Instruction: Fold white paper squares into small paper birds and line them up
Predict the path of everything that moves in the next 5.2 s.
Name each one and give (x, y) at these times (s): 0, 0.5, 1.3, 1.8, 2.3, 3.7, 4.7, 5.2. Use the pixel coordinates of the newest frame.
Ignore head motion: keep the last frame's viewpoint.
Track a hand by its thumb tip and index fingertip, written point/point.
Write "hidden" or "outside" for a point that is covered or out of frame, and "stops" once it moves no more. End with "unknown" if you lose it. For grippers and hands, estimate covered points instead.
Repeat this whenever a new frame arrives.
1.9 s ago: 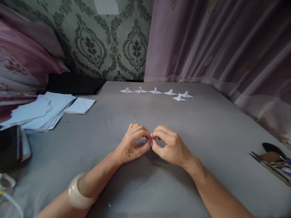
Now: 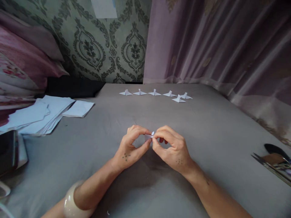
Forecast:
partly folded white paper bird: (151, 136) (152, 137) (150, 138) (150, 134) (153, 138) (148, 135) (148, 138) (149, 130)
left hand: (150, 141)/(152, 137) (150, 140)/(153, 139) (147, 133)/(147, 132) (149, 134)/(149, 133) (150, 134)/(149, 132) (147, 132)/(143, 136) (146, 132)/(148, 131) (149, 135)/(148, 132)
right hand: (157, 140)/(154, 141) (156, 139)/(153, 140) (153, 136)/(153, 139) (154, 136)/(155, 140) (155, 136)/(154, 141) (153, 134)/(154, 133) (154, 136)/(148, 133) (153, 134)/(152, 134)

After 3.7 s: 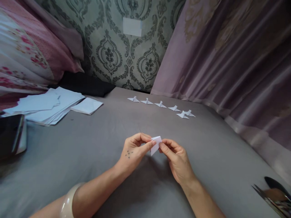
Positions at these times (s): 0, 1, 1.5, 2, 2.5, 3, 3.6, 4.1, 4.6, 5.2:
left hand: (156, 142)/(152, 145) (153, 141)/(154, 141) (156, 145)/(156, 142) (158, 147)/(156, 144) (160, 146)/(157, 143) (160, 145)/(158, 141) (159, 146)/(159, 145) (157, 148)/(160, 146) (158, 148)/(160, 147) (159, 146)/(156, 144)

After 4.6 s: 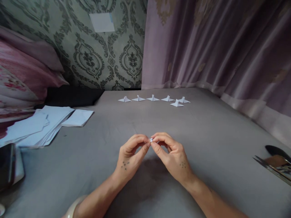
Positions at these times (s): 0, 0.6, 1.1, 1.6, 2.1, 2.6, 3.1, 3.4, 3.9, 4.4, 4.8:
partly folded white paper bird: (151, 140) (151, 141) (149, 147) (144, 143) (140, 148) (141, 137) (143, 137) (143, 132) (146, 132) stops
left hand: (149, 145)/(151, 144) (151, 143)/(148, 142) (150, 139)/(149, 141) (144, 135)/(145, 138) (140, 132)/(141, 143) (143, 137)/(141, 142) (143, 137)/(144, 142) (143, 132)/(144, 136) (141, 131)/(146, 131) (142, 134)/(145, 131) (142, 129)/(143, 131)
right hand: (154, 144)/(152, 145) (154, 143)/(155, 139) (156, 136)/(155, 136) (146, 143)/(145, 146) (141, 147)/(143, 151) (142, 137)/(144, 139) (141, 137)/(142, 138) (144, 132)/(145, 135) (151, 131)/(147, 134) (150, 134)/(148, 131) (151, 129)/(149, 132)

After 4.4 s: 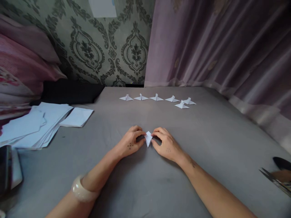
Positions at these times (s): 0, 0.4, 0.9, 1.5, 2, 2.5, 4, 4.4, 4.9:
left hand: (144, 139)/(148, 136) (145, 134)/(146, 136) (145, 135)/(146, 136) (145, 134)/(145, 135) (145, 133)/(147, 133) (144, 140)/(150, 137) (146, 144)/(150, 142) (149, 144)/(150, 144) (149, 143)/(151, 139)
right hand: (153, 140)/(150, 137) (154, 134)/(152, 137) (153, 134)/(151, 136) (152, 133)/(152, 136) (152, 134)/(154, 135) (157, 135)/(149, 134) (155, 135)/(151, 135) (152, 135)/(152, 135) (152, 134)/(152, 136)

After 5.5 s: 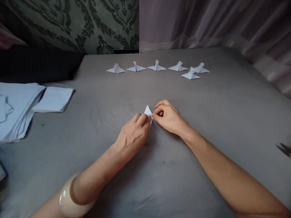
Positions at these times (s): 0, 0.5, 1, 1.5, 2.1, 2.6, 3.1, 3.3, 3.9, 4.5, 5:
left hand: (150, 127)/(150, 123) (150, 126)/(154, 117) (133, 120)/(142, 116) (153, 127)/(148, 115) (144, 112)/(142, 113) (136, 118)/(141, 115) (140, 120)/(144, 120) (140, 119)/(143, 120) (142, 120)/(147, 120) (144, 119)/(147, 118) (148, 116)/(151, 116)
right hand: (153, 114)/(154, 117) (158, 112)/(157, 112) (159, 115)/(154, 115) (154, 116)/(148, 113) (153, 115)/(151, 105) (153, 115)/(151, 114) (157, 124)/(149, 115) (154, 124)/(149, 115) (154, 118)/(149, 115) (153, 113)/(155, 117) (164, 119)/(158, 116)

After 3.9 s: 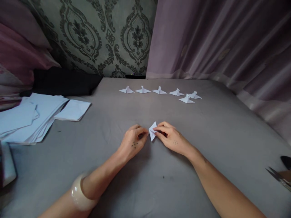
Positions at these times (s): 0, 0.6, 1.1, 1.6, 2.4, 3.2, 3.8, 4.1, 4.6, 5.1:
left hand: (146, 134)/(150, 134) (148, 133)/(150, 133) (151, 131)/(153, 131) (151, 129)/(153, 131) (151, 128)/(152, 131) (150, 128)/(149, 130) (148, 131)/(155, 132) (145, 133)/(156, 131) (143, 134)/(151, 132) (142, 130)/(149, 130)
right hand: (156, 133)/(152, 131) (155, 129)/(156, 132) (164, 135)/(159, 132) (162, 132)/(158, 133) (160, 130)/(158, 133) (159, 130)/(159, 133) (162, 131)/(161, 130) (163, 134)/(154, 130) (162, 137)/(155, 134) (163, 132)/(159, 127)

